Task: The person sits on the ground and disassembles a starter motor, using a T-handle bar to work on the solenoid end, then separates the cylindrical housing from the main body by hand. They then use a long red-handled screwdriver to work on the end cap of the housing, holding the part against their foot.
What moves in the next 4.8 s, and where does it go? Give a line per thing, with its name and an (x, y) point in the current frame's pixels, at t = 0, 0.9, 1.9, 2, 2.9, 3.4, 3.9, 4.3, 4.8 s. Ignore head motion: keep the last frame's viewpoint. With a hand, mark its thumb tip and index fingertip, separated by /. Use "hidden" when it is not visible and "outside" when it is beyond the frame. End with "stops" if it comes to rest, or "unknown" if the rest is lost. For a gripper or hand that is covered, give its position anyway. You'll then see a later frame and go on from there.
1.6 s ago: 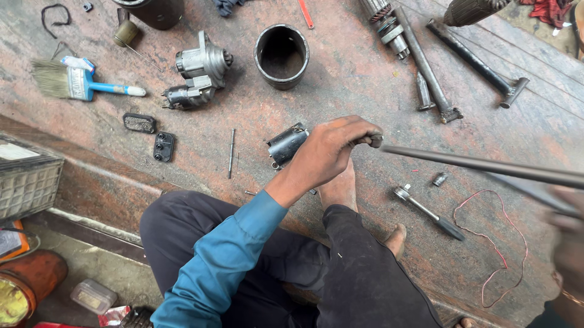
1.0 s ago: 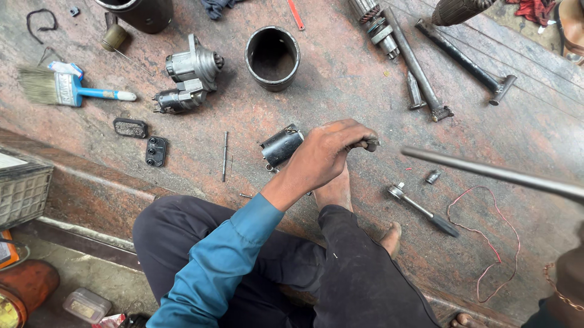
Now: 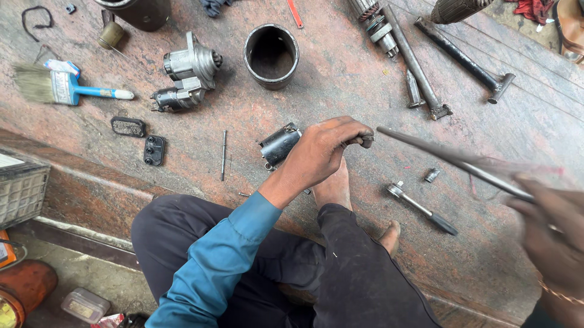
steel T-handle wrench: (484, 173) (517, 185) (390, 133) (382, 135) (374, 138) stops
long red-handled screwdriver: hidden hidden hidden hidden (368, 245) (356, 190) (359, 167) (341, 174) (355, 169)
black cylindrical motor housing with silver end cap: (280, 145) (280, 145) (280, 145) (280, 145) (280, 145) (280, 145) (292, 140) (286, 121) (291, 133)
small dark metal piece: (367, 141) (367, 143) (367, 146) (362, 154) hidden hidden hidden hidden hidden
left hand: (343, 142)/(368, 129) (342, 145)/(367, 132) (343, 157)/(366, 143) (337, 162)/(365, 148) (261, 211)/(278, 199) (232, 185)/(258, 169) (278, 164)/(286, 128) (279, 140)/(272, 101) (287, 153)/(275, 93)
right hand: (506, 197)/(515, 179) (510, 204)/(524, 186) (408, 178)/(403, 173) (398, 180)/(396, 174) (450, 256)/(425, 234) (474, 189)/(457, 168) (456, 136)/(419, 144) (410, 151)/(381, 161) (423, 162)/(393, 161)

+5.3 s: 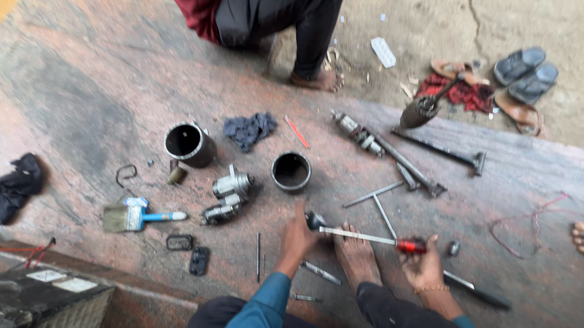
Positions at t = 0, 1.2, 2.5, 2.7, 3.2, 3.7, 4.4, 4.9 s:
long red-handled screwdriver: (381, 240) (406, 225) (422, 231) (429, 234) (434, 237) (428, 235) (425, 229) (424, 231)
black cylindrical motor housing with silver end cap: (315, 221) (325, 236) (339, 233) stops
left hand: (327, 234)/(304, 198) (335, 251)/(330, 214) (360, 239)/(347, 213) (360, 232)/(352, 218) (365, 235)/(363, 225) (362, 233)/(358, 224) (372, 237)/(355, 201) (368, 238)/(351, 208)
right hand: (441, 227)/(414, 229) (473, 208)/(455, 211) (494, 216)/(476, 222) (507, 219)/(487, 225) (513, 223)/(491, 230) (505, 220)/(485, 224) (489, 204)/(478, 217) (488, 209)/(478, 223)

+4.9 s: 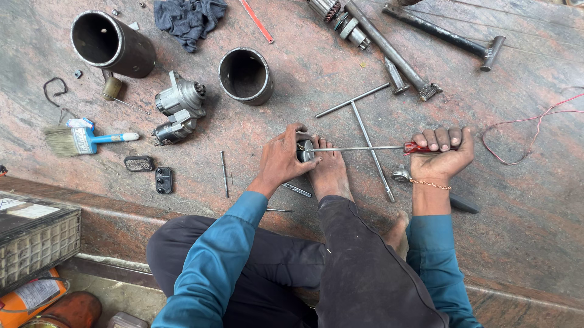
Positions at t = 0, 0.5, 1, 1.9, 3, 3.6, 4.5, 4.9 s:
long red-handled screwdriver: (392, 148) (392, 143) (391, 143) (391, 144) (385, 123) (386, 122) stops
left hand: (324, 159)/(306, 123) (322, 157)/(304, 125) (322, 158)/(305, 127) (323, 157)/(305, 127) (327, 154)/(299, 121) (328, 154)/(300, 120) (325, 153)/(308, 134) (324, 152)/(309, 137)
right hand: (477, 118)/(458, 138) (471, 113)/(447, 135) (438, 129)/(441, 126) (431, 136)/(432, 118) (372, 116)/(392, 103) (374, 122)/(384, 102) (381, 107)/(385, 103) (379, 107)/(382, 102)

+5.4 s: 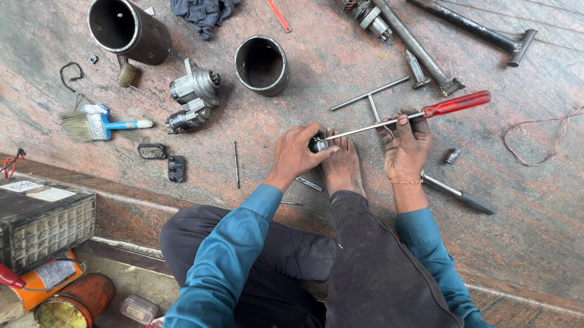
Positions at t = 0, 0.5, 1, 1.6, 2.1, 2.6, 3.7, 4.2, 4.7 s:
long red-handled screwdriver: (412, 117) (411, 114) (399, 118) (411, 117) (411, 118) (412, 114) (412, 117) (412, 124) (401, 124)
left hand: (343, 148)/(326, 131) (344, 147)/(326, 130) (343, 148)/(324, 128) (343, 148)/(326, 130) (338, 155)/(318, 106) (344, 155)/(325, 120) (341, 158)/(325, 116) (340, 169)/(325, 119) (342, 168)/(326, 119)
right hand: (401, 108)/(405, 101) (399, 115)/(410, 89) (388, 109)/(392, 99) (399, 106)/(402, 106) (398, 108)/(400, 107) (397, 110)/(410, 88) (399, 115)/(403, 97) (398, 119)/(400, 110) (386, 114)/(376, 120)

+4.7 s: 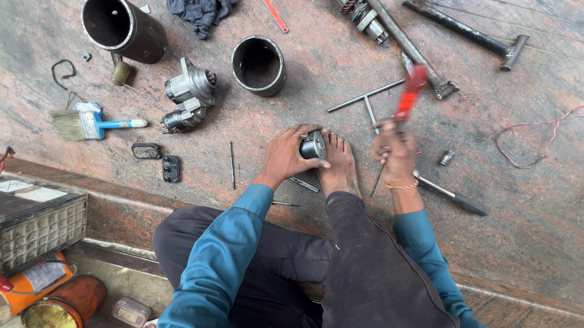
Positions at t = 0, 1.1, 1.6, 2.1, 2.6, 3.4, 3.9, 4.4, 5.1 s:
long red-handled screwdriver: (398, 126) (401, 137) (417, 129) (412, 132) (410, 124) (406, 121) (409, 121) (406, 120) (404, 125)
right hand: (384, 116)/(373, 122) (387, 126)/(385, 108) (449, 111)/(460, 104) (456, 110)/(462, 104) (500, 95)/(449, 98) (485, 83)/(467, 73) (489, 83)/(470, 74) (483, 83)/(465, 79) (479, 82)/(458, 80)

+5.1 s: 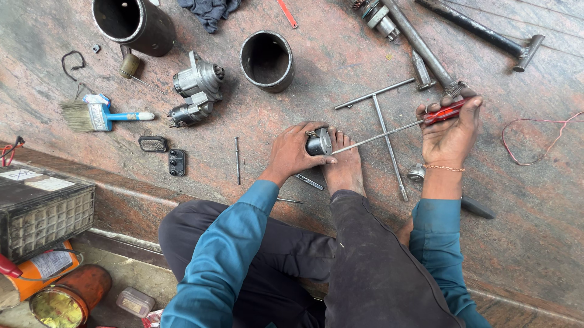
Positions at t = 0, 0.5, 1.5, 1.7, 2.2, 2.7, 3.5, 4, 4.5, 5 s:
right hand: (494, 83)/(471, 80) (500, 82)/(478, 80) (494, 83)/(473, 78) (489, 82)/(471, 82) (494, 80)/(480, 76) (493, 78)/(481, 75) (496, 79)/(482, 77) (496, 81)/(481, 77) (496, 83)/(476, 80) (505, 80)/(483, 75)

